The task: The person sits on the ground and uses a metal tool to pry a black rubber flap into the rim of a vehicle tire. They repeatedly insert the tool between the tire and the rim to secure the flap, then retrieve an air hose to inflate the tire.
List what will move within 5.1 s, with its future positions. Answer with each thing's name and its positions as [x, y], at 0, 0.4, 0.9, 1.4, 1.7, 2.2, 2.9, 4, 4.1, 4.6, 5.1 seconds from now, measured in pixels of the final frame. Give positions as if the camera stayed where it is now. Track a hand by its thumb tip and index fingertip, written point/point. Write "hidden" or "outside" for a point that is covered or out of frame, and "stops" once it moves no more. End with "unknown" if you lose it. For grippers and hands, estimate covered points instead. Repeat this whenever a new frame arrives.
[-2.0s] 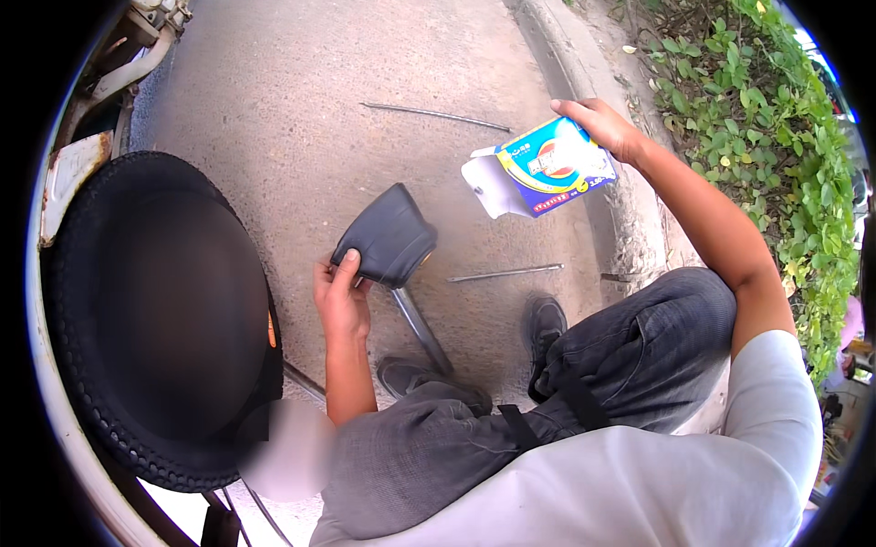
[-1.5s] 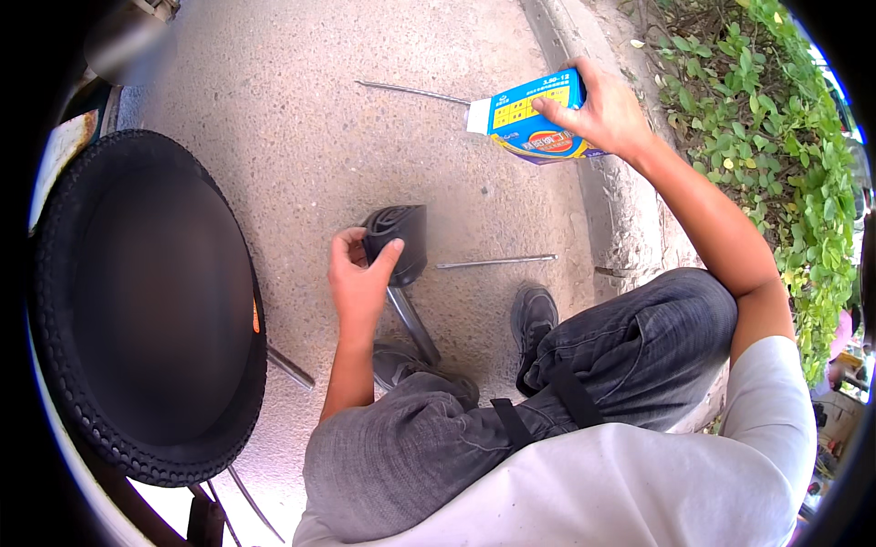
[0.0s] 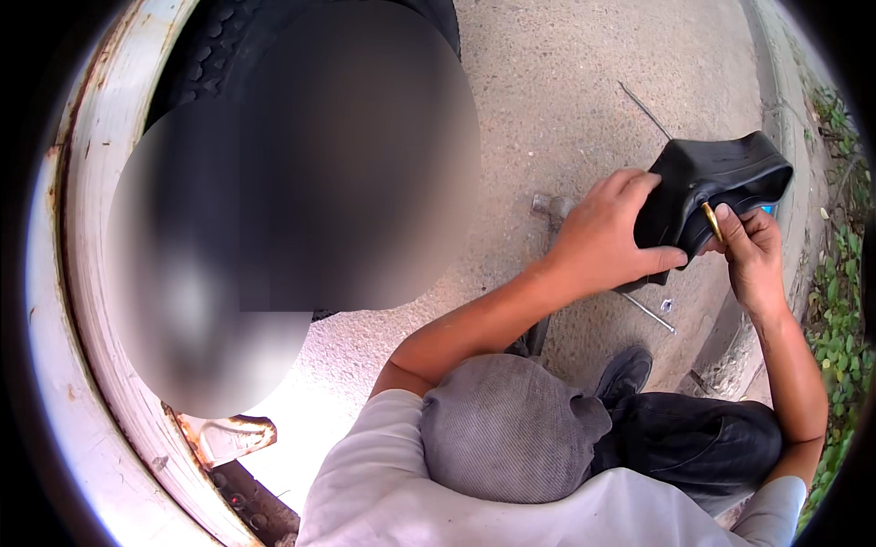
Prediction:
black rubber inner tube: [709, 189] [656, 178] [666, 139] [577, 23] [578, 124] stops
long twisted metal tire lever: [649, 115] [649, 115] [649, 115] [649, 115] [649, 115] [650, 123] [660, 123] [471, 228] [476, 221] [455, 251] [409, 308]
black tire with orange sticker: [308, 150] [308, 150] [308, 150] [308, 150] [308, 150] [313, 141] [311, 161] [311, 163] [311, 168] [326, 173] [308, 164]
left hand: [677, 271]/[648, 173] [601, 211]/[588, 165] [607, 196]/[597, 94] unknown
right hand: [721, 208]/[709, 223] [738, 187]/[729, 192] [794, 160]/[808, 142] unknown

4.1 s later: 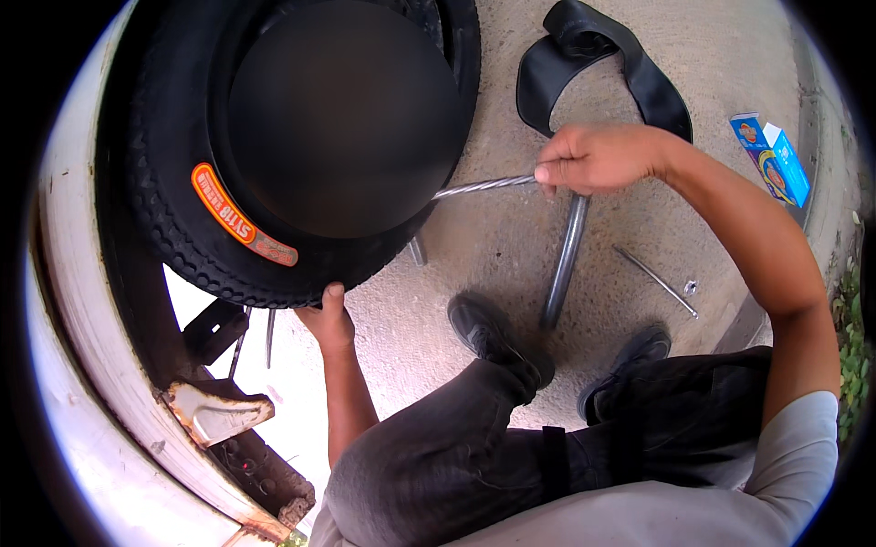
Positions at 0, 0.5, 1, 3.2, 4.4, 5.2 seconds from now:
long twisted metal tire lever: [489, 185] [465, 224] [417, 278] [390, 281] [347, 250] [327, 255]
black tire with orange sticker: [308, 134] [319, 148] [301, 155] [289, 186] stops
left hand: [336, 281]/[295, 257] [347, 264]/[308, 240] [308, 264]/[268, 230] [305, 245]/[236, 252] [352, 379]/[329, 356] [320, 327]/[314, 319]
right hand: [543, 175]/[561, 195] [536, 236]/[545, 259] [456, 334]/[443, 330] [418, 363]/[432, 377] [314, 335]/[313, 330] [573, 139]/[582, 116]

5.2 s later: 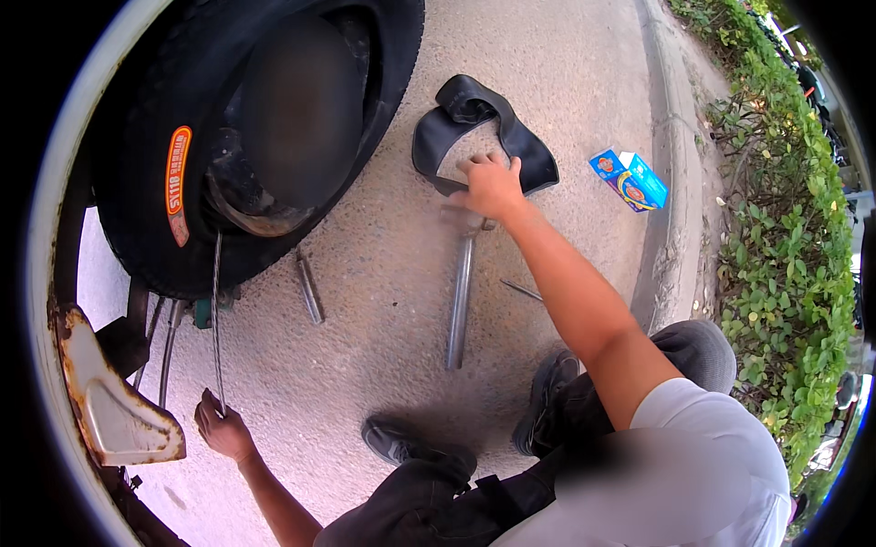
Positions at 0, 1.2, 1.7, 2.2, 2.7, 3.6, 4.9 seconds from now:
black rubber inner tube: [483, 135] [399, 273] [388, 278] [436, 210] [382, 213] [325, 233] [322, 213]
long twisted metal tire lever: [216, 321] [217, 313] [224, 309] [230, 309] [231, 309] [246, 270] [249, 277]
left hand: [213, 401]/[206, 391] [221, 399]/[209, 387] [226, 401]/[212, 388] [227, 397]/[214, 385] [230, 398]/[217, 385] [233, 397]/[222, 386] [236, 397]/[226, 387]
right hand: [459, 184]/[466, 164] [343, 348]/[349, 324] [364, 362]/[352, 331] [488, 156]/[443, 157] [374, 186]/[342, 178] [261, 254]/[248, 239] [258, 230]/[256, 197]

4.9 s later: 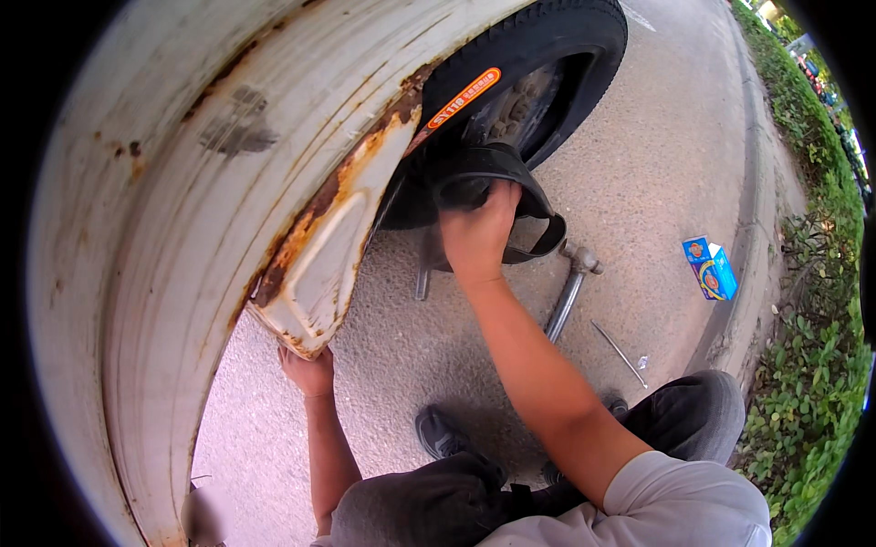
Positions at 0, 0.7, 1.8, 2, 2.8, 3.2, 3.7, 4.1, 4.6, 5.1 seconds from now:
black rubber inner tube: [493, 201] [470, 186] [451, 202] [452, 201] [465, 196] [464, 200] [449, 199] [431, 201] stops
long twisted metal tire lever: [376, 230] [365, 251] hidden hidden hidden hidden hidden hidden [453, 287] [567, 353]
black tire with orange sticker: [500, 98] [500, 98] [500, 98] [500, 98] [500, 98] [500, 98] [500, 98] [500, 98] [434, 104] [438, 114]
left hand: [308, 333]/[304, 320] [316, 334]/[310, 319] [328, 329]/[311, 314] [392, 339]/[384, 321] [491, 268]/[499, 268] [466, 258]/[463, 251] [373, 221]/[339, 202] unknown
right hand: [454, 186]/[469, 158] [405, 193]/[425, 162] [425, 205]/[423, 198] [439, 214]/[437, 209] [432, 222]/[438, 219] [433, 236]/[440, 224] [414, 227]/[416, 229] [437, 255]/[439, 253] [481, 310]/[481, 317] [470, 303]/[492, 267]

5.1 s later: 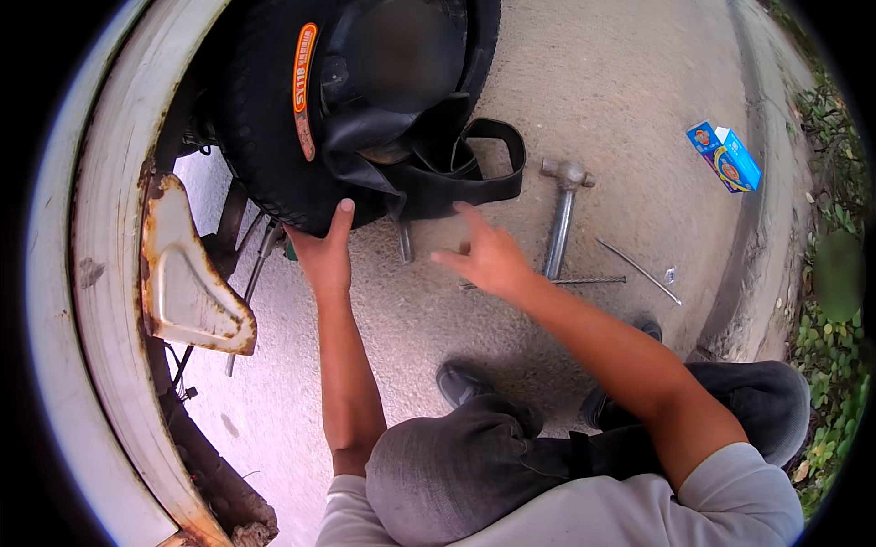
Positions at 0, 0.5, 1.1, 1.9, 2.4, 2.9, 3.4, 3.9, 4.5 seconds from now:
black rubber inner tube: [424, 161] [418, 148] [460, 132] [445, 115] [487, 27] [452, 87] [459, 78] [453, 83] [460, 77]
black tire with orange sticker: [356, 89] [356, 90] [363, 92] [442, 8] outside [434, 24] [416, 31] [434, 23] [409, 33]
left hand: [346, 201]/[293, 193] [346, 195]/[290, 193] [389, 209]/[331, 200] [368, 209]/[324, 197] [340, 213]/[298, 201] [331, 202]/[283, 195] [356, 223]/[311, 210] stops
right hand: [444, 257]/[463, 213] [433, 173]/[424, 168] [427, 171]/[407, 145] [453, 69]/[429, 98] [403, 1]/outside [453, 174]/[452, 153] [449, 167]/[425, 128] [444, 183]/[423, 180] [392, 210]/[396, 194]

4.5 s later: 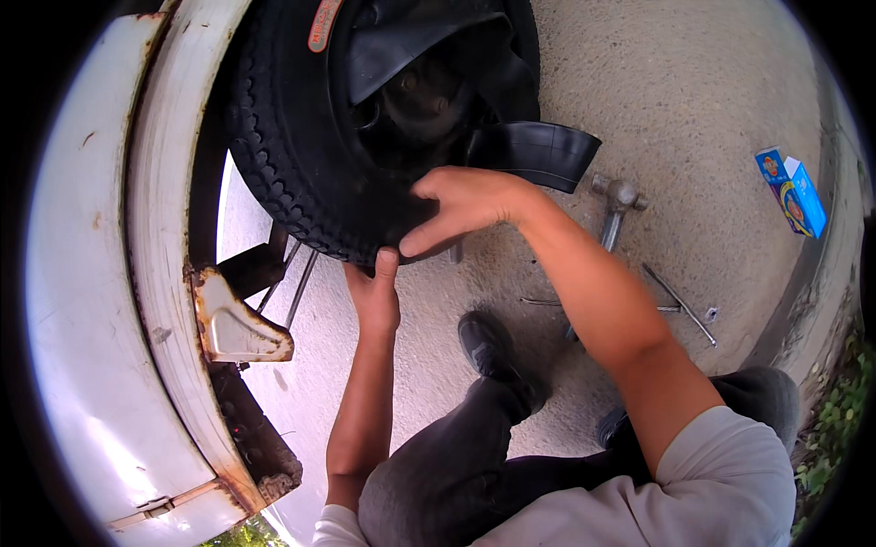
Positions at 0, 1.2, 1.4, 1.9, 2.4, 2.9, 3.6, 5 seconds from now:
black rubber inner tube: [479, 109] [508, 97] [475, 84] [508, 98] [484, 110] [497, 120] [500, 103] [503, 81]
left hand: [384, 249]/[353, 223] [371, 228]/[327, 207] [364, 232]/[322, 212] [367, 227]/[321, 205] [380, 239]/[335, 214] [384, 233]/[341, 210] [389, 239]/[343, 216] [386, 244]/[347, 220]
right hand: [412, 245]/[426, 218] [603, 56]/[632, 48] [496, 96]/[510, 93] [473, 188]/[490, 160] [479, 105]/[482, 88] [476, 192]/[502, 175] [474, 195]/[466, 169] [412, 196]/[414, 167]

